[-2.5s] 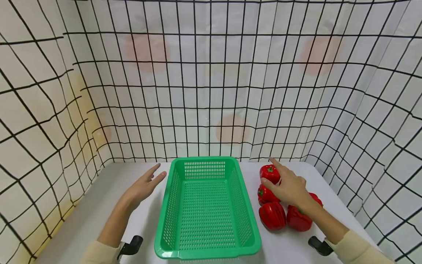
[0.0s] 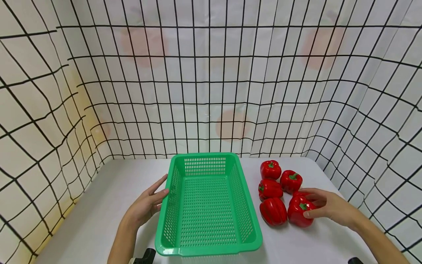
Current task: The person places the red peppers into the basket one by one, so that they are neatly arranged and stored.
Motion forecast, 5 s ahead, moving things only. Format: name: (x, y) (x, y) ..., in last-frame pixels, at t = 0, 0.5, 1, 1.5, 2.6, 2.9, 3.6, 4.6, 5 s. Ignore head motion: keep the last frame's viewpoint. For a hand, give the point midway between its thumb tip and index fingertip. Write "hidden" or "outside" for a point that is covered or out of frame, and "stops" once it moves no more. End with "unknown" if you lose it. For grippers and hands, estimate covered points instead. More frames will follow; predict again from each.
red bell pepper: (301, 212) (302, 212) (301, 212) (301, 212) (295, 191) (286, 179) (252, 160) (208, 158) (198, 162)
right hand: (304, 201) (303, 205) (302, 204) (303, 204) (296, 185) (286, 174) (255, 154) (211, 153) (201, 156)

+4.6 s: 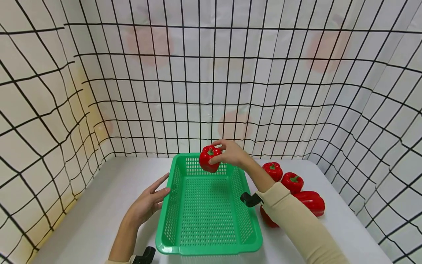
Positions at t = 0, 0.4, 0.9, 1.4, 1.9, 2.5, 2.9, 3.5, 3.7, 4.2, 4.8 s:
red bell pepper: (210, 158) (200, 162) (194, 167) (193, 172) stops
right hand: (213, 153) (202, 156) (197, 161) (194, 167) (197, 169) (198, 170) (198, 169) (198, 169) (199, 166) (206, 164) (216, 160)

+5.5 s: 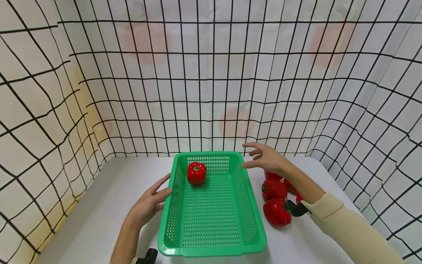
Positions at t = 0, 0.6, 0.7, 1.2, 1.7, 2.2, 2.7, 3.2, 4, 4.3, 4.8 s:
red bell pepper: (272, 175) (272, 175) (272, 175) (272, 175) (272, 175) (272, 175) (274, 170) (273, 168) (272, 162) (270, 158) (262, 152)
right hand: (246, 155) (268, 153) (271, 153) (279, 157) (279, 162) (278, 165) (278, 167) (278, 164) (276, 157) (275, 153) (266, 147)

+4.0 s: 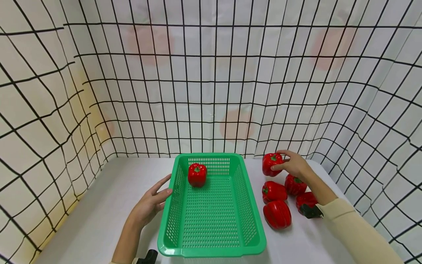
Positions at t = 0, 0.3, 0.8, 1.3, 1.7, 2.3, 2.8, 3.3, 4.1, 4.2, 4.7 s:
red bell pepper: (272, 164) (270, 160) (262, 154) (246, 151) (235, 154) (226, 161) (221, 166) (220, 169) (219, 174) stops
right hand: (277, 159) (275, 155) (266, 149) (250, 146) (239, 148) (230, 155) (225, 160) (224, 165) (223, 169) stops

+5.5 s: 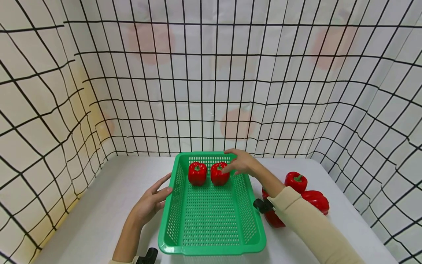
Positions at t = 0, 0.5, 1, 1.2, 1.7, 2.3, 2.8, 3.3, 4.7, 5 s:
right hand: (226, 162) (233, 158) (251, 158) (261, 159) (287, 164) (316, 177) (322, 187) (324, 192) (321, 196) (317, 195)

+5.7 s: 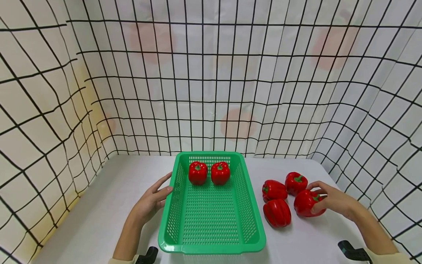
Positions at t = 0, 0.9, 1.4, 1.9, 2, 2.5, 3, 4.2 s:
red bell pepper: (309, 203) (305, 205) (302, 204) (303, 200) (302, 199) (298, 189) (284, 172) (229, 160)
right hand: (311, 197) (310, 199) (307, 198) (306, 195) (306, 193) (301, 183) (287, 167) (233, 154)

